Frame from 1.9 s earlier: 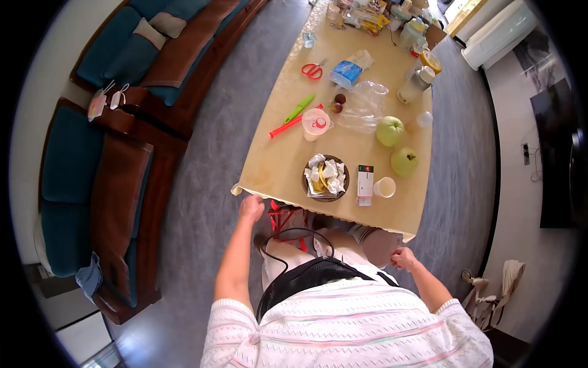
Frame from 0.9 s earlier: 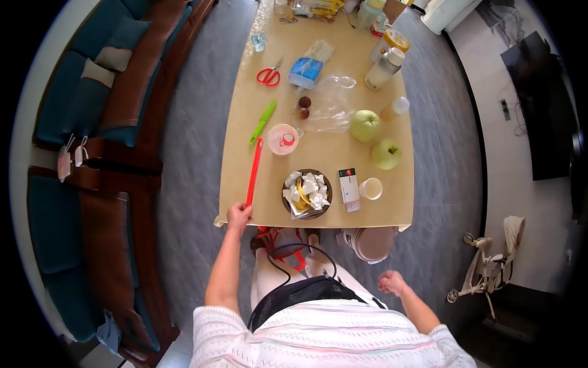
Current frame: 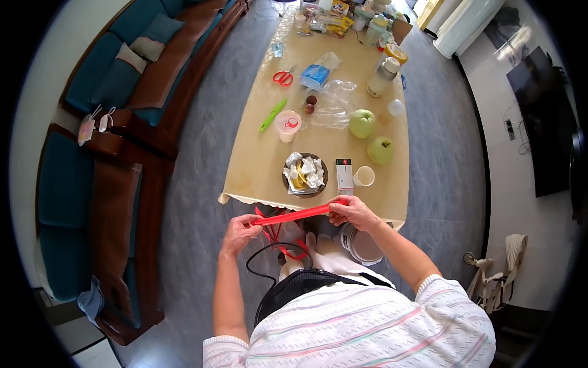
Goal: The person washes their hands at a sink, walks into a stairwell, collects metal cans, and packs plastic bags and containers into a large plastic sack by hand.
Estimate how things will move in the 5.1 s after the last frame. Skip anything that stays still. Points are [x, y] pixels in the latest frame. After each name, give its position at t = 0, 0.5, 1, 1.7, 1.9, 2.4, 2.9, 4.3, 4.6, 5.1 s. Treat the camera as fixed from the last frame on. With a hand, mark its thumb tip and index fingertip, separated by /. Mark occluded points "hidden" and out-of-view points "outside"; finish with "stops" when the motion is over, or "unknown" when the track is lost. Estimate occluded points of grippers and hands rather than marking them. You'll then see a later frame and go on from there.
red wrapped drinking straw: [294, 215] [283, 229] [247, 250] [250, 244] [251, 244] [256, 243] [260, 241] [259, 242] [264, 232] [274, 202]
left hand: [262, 227]/[263, 220] [240, 249]/[239, 238] [219, 256]/[222, 250] [222, 253]/[225, 247] [224, 253]/[227, 246] [226, 252]/[229, 245] [222, 250]/[226, 246] [219, 252]/[225, 250] [220, 252]/[225, 248] [214, 278]/[216, 274]
right hand: [333, 204]/[330, 206] [326, 230]/[323, 231] [288, 240]/[287, 242] [293, 241]/[291, 242] [295, 242]/[292, 243] [299, 243]/[296, 244] [300, 242]/[297, 245] [295, 247]/[294, 249] [299, 243]/[297, 245] [288, 222]/[287, 221]

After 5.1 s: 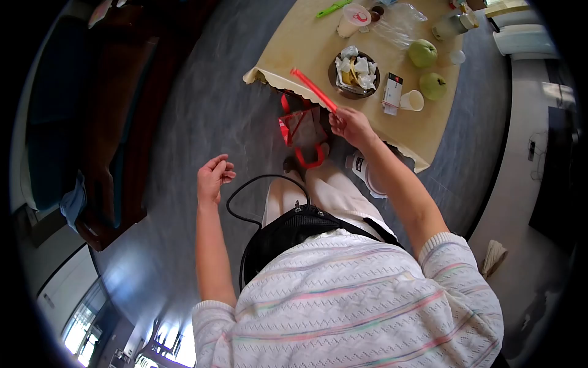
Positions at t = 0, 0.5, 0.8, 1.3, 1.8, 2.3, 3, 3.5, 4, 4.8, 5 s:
red wrapped drinking straw: [315, 90] [312, 61] stops
left hand: [224, 161]/[227, 157] [229, 181]/[231, 178] [233, 177]/[234, 174] [243, 196]/[245, 193] [293, 223]/[294, 218] [357, 215]/[354, 209] [419, 212]/[417, 208] [420, 197]/[417, 197] [452, 164]/[448, 161] [459, 190]/[456, 187] [461, 187]/[458, 184]
right hand: [337, 111]/[335, 110] [339, 141]/[336, 143] [376, 178]/[374, 177] [382, 204]/[380, 201] [412, 235]/[410, 236] [427, 259]/[425, 256] [470, 246]/[468, 244] [482, 218]/[480, 215] [491, 206]/[488, 205] [498, 193]/[496, 192] [498, 194]/[496, 193]

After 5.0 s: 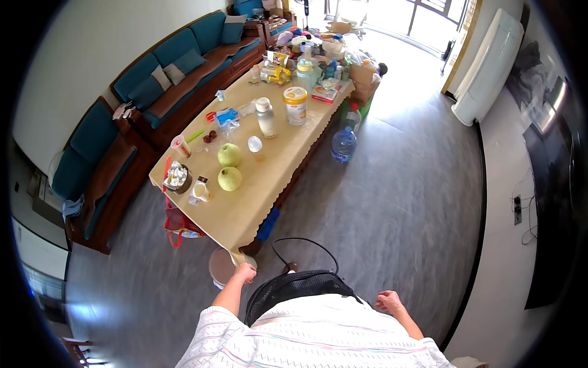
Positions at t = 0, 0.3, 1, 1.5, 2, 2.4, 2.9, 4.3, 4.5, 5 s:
left hand: [253, 274]/[256, 272] [259, 271]/[262, 268] [259, 283]/[261, 281] [263, 240]/[265, 240] [328, 174]/[330, 175] [346, 172]/[347, 173] [357, 144]/[357, 146] [360, 152]/[360, 154] [360, 154]/[360, 156] [342, 134]/[344, 135]
right hand: [379, 297]/[378, 296] [380, 302]/[379, 301] [380, 302]/[379, 302] [389, 272]/[388, 271] [408, 255]/[407, 256] [445, 199]/[442, 201] [435, 211]/[433, 213] [440, 204]/[437, 206] [441, 203]/[438, 205] [437, 167]/[435, 169]

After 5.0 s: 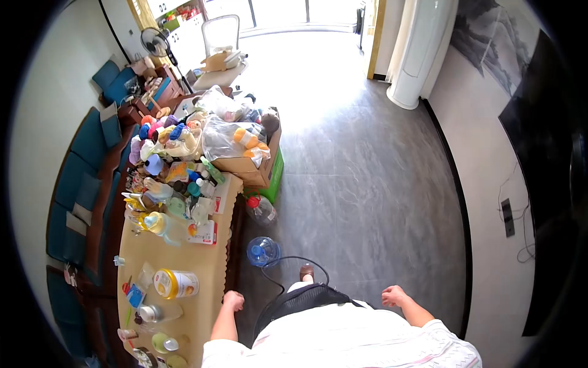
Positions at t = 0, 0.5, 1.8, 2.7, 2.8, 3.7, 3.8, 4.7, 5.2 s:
left hand: [241, 301]/[243, 302] [279, 174]/[281, 174] [309, 50]/[309, 52] [316, 16]/[316, 17] [319, 16]/[319, 18] outside/[352, 0] outside outside outside/[386, 1]
right hand: [384, 296]/[382, 295] [394, 240]/[392, 241] [379, 78]/[378, 80] [362, 42]/[362, 44] [361, 38]/[362, 40] outside outside [395, 2]/[396, 3] [394, 3]/[395, 4]

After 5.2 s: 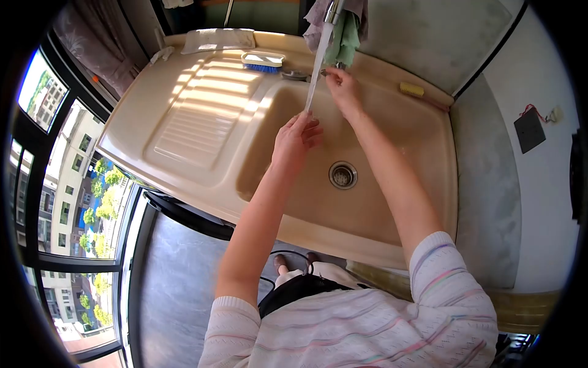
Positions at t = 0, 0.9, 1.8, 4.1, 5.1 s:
chrome faucet handle: [328, 72] [329, 74] [328, 76] [307, 117] hidden
left hand: [304, 114]/[313, 117] [302, 117]/[318, 119] [313, 140]/[315, 136] [299, 170]/[291, 160] [364, 349]/[364, 347]
right hand: [327, 77]/[327, 73] [318, 119]/[312, 126] [323, 66]/[325, 72] [352, 196]/[355, 188] outside

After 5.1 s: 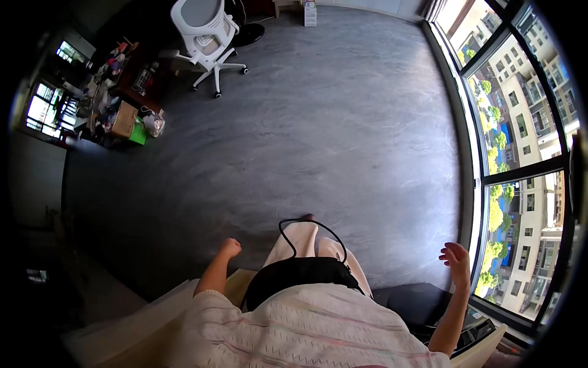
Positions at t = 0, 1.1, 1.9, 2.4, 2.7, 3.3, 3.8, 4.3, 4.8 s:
left hand: [239, 249]/[239, 248] [181, 241]/[182, 240] [124, 235]/[124, 235] [106, 228]/[106, 227] [90, 231]/[91, 231] [74, 211]/[75, 211] [69, 209]/[69, 208] [68, 189]/[68, 189] [65, 180]/[66, 180]
right hand: [448, 249]/[446, 245] [224, 106]/[228, 106] [129, 138]/[132, 137] [86, 154]/[88, 155] [83, 161]/[84, 161] [74, 155]/[75, 155] [71, 165]/[73, 164] [72, 154]/[73, 154] [68, 142]/[69, 143]

